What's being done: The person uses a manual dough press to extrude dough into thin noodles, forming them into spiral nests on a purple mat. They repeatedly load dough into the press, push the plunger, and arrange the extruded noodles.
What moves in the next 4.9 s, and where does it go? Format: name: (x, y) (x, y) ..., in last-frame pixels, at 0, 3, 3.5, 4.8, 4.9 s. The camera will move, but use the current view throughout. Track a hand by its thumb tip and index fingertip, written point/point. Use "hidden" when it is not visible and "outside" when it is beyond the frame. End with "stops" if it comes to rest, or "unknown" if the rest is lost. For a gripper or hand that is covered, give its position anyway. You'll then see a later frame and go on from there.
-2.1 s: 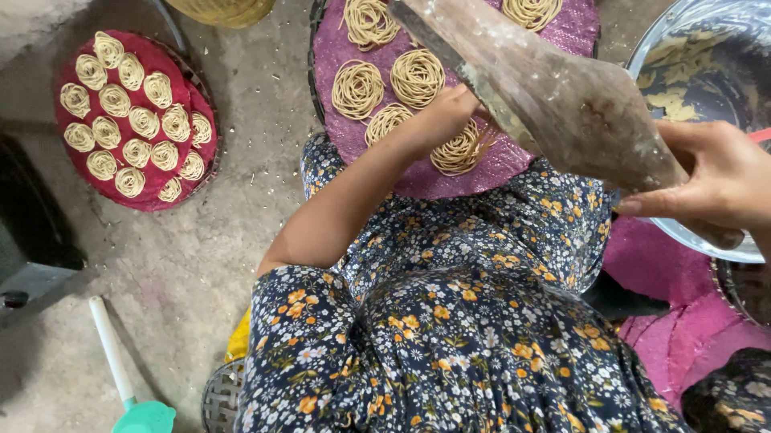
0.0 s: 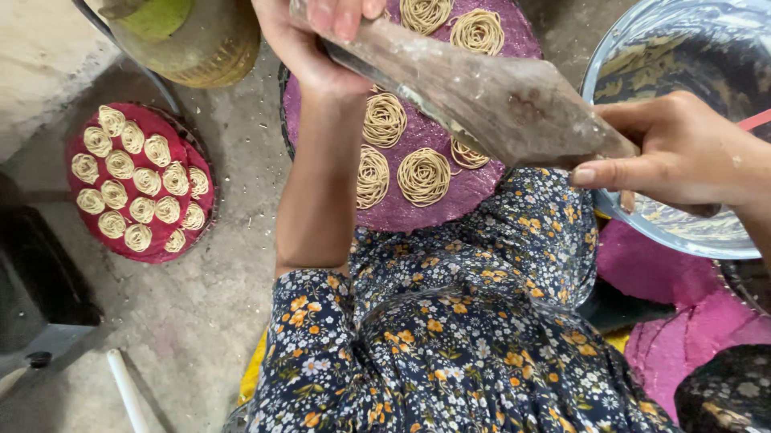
wooden dough press: (476, 99) (540, 13) (579, 33) (250, 213) (202, 214)
left hand: outside/(309, 14) outside outside (286, 175)/(227, 151) (261, 207)/(212, 192)
right hand: (583, 178)/(576, 124) (612, 103)/(611, 60) (643, 119)/(629, 101) (519, 163)/(514, 114) (607, 87)/(618, 57)

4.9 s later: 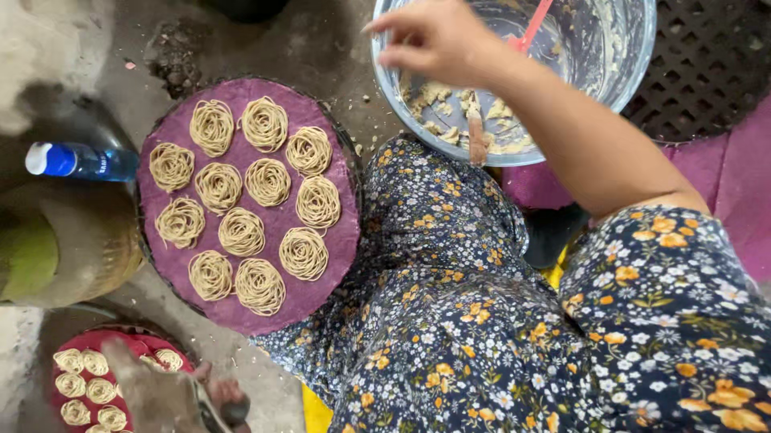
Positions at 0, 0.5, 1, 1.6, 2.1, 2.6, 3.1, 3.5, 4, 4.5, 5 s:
wooden dough press: (163, 397) (316, 362) (330, 311) (309, 334) stops
red plastic spatula: (528, 36) (528, 36) (528, 36) (556, 33) (571, 29) (556, 51) (573, 66) (544, 81) (578, 87) (529, 126) (505, 106)
knife with wooden handle: (476, 126) (487, 147) (463, 152) (502, 137) (552, 117) (560, 139) (384, 52) (387, 74) (382, 84) (384, 84) (412, 75)
large blue basin: (518, 54) (518, 54) (518, 54) (518, 54) (527, 44) (527, 53) (533, 55) (534, 59) (533, 66) (538, 63) (539, 44)
lump of pale dough: (446, 106) (446, 106) (446, 106) (446, 106) (446, 106) (446, 106) (446, 106) (446, 106) (446, 106) (465, 95) (455, 70)
left hand: (215, 350)/(166, 369) (340, 401)/(329, 387) (367, 306)/(364, 295) (486, 183)/(488, 140) (578, 156)/(576, 111) (547, 133)/(558, 120) (402, 38)/(385, 38) (401, 62)/(390, 59) (398, 72)/(388, 70) (400, 70)/(389, 62) (421, 60)/(406, 37)
right hand: (394, 71)/(386, 43) (470, 141)/(490, 130) (453, 142)/(461, 139) (567, 45)/(543, 39) (589, 32)/(588, 35) (562, 65)/(559, 68) (583, 73)/(580, 72) (550, 102)/(543, 103) (591, 93)/(582, 97) (517, 145)/(517, 146) (498, 144)/(494, 145)

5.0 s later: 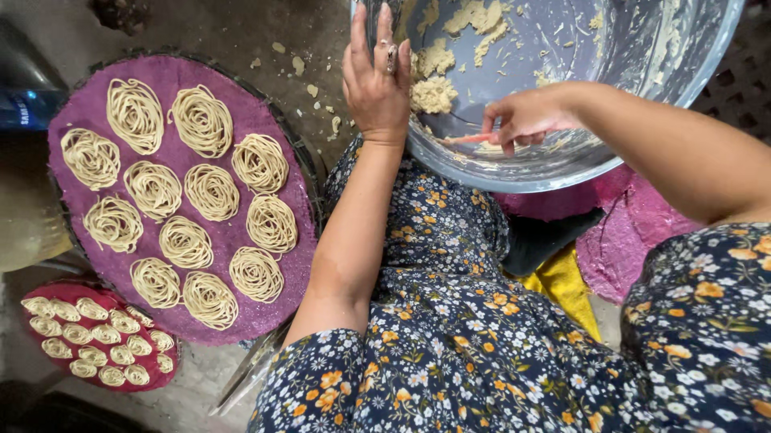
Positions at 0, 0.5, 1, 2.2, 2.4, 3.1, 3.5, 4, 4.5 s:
red plastic spatula: (488, 137) (479, 76) (524, 123) (530, 42) (571, 29) (477, 95) (536, 66) (495, 63) (494, 41)
knife with wooden handle: (392, 58) (414, 80) (388, 81) (397, 70) (383, 69) (394, 89) stops
large blue basin: (548, 51) (540, 56) (544, 74) (551, 51) (552, 48) (542, 37) (542, 40) (543, 31) (545, 28)
lump of pale dough: (431, 93) (436, 81) (431, 76) (436, 48) (433, 49) (428, 69) (442, 64) (439, 61) (420, 47)
left hand: (403, 42)/(385, 11) (427, 54)/(413, 16) (403, 48)/(393, 27) (406, 47)/(394, 25) (398, 45)/(388, 29) (402, 68)/(389, 53) stops
right hand: (485, 142)/(481, 139) (485, 86)/(477, 78) (515, 125)/(498, 124) (541, 57)/(528, 33) (581, 50)/(564, 15) (485, 96)/(475, 81) (538, 86)/(530, 72) (492, 80)/(490, 58) (483, 59)/(478, 48)

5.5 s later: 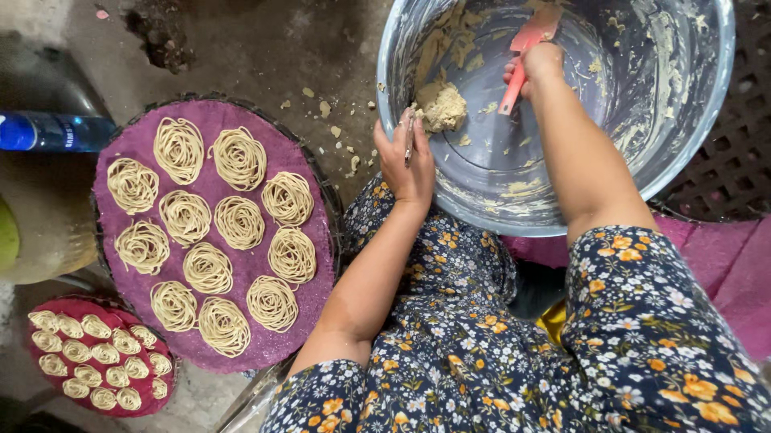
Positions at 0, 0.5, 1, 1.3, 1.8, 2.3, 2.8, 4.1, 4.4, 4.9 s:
red plastic spatula: (525, 54) (504, 41) (480, 26) (457, 35) (474, 4) (528, 48) (513, 42) (482, 171) (483, 115) (482, 128)
knife with wooden handle: (410, 138) (412, 139) (413, 135) (414, 133) (417, 133) (421, 134) (422, 134) (437, 159) (431, 164) (427, 159)
large blue basin: (554, 87) (560, 84) (560, 80) (558, 81) (559, 72) (561, 70) (560, 72) (553, 92) (561, 103) (557, 105)
lump of pale dough: (441, 107) (441, 107) (441, 107) (441, 107) (441, 107) (441, 107) (441, 107) (443, 129) (453, 97) (449, 138)
left hand: (419, 121)/(409, 110) (421, 121)/(411, 106) (421, 119)/(408, 99) (420, 119)/(410, 99) (424, 117)/(414, 99) (427, 118)/(417, 98) (427, 119)/(417, 100) (442, 134)/(437, 106) (442, 132)/(432, 104) (438, 127)/(424, 99)

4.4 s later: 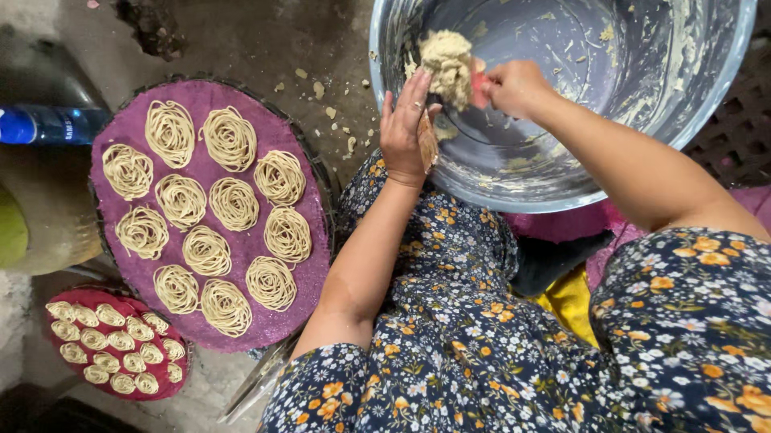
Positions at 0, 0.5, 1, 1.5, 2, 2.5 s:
red plastic spatula: (482, 87) (482, 101) (475, 85) (464, 123) (518, 50) (483, 67)
knife with wooden handle: (428, 138) (423, 133) (423, 129) (432, 129) (441, 115) (497, 143)
large blue basin: (560, 66) (557, 68) (555, 65) (549, 59) (543, 48) (515, 55)
lump of pale dough: (447, 65) (444, 110) (438, 110) (441, 120) (435, 127) (435, 127)
left hand: (438, 104)/(425, 75) (433, 99)/(417, 69) (430, 96)/(418, 68) (436, 97)/(424, 69) (445, 91)/(434, 60) (517, 172)/(561, 162)
right hand: (486, 88)/(487, 91) (490, 111)/(485, 109) (489, 104)/(475, 96) (477, 136)/(464, 125) (501, 89)/(516, 50) (514, 133)/(499, 135)

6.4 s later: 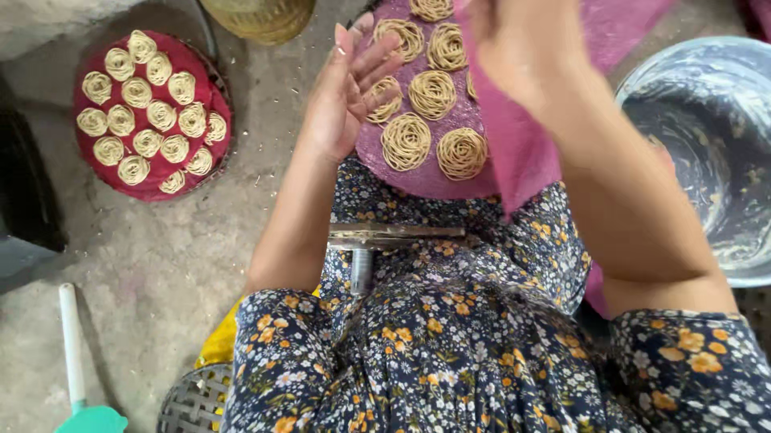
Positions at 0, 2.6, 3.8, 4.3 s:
wooden dough press: (383, 236) (368, 244) (472, 102) (603, 184)
pink woven cloth mat: (530, 114) (377, 99) stops
left hand: (331, 39)/(365, 20) (371, 278)/(350, 270) (472, 123)/(446, 85) (592, 173)/(581, 165)
right hand: (436, 16)/(447, 5) (610, 45)/(621, 56) (491, 155)/(509, 76) (698, 230)/(704, 156)

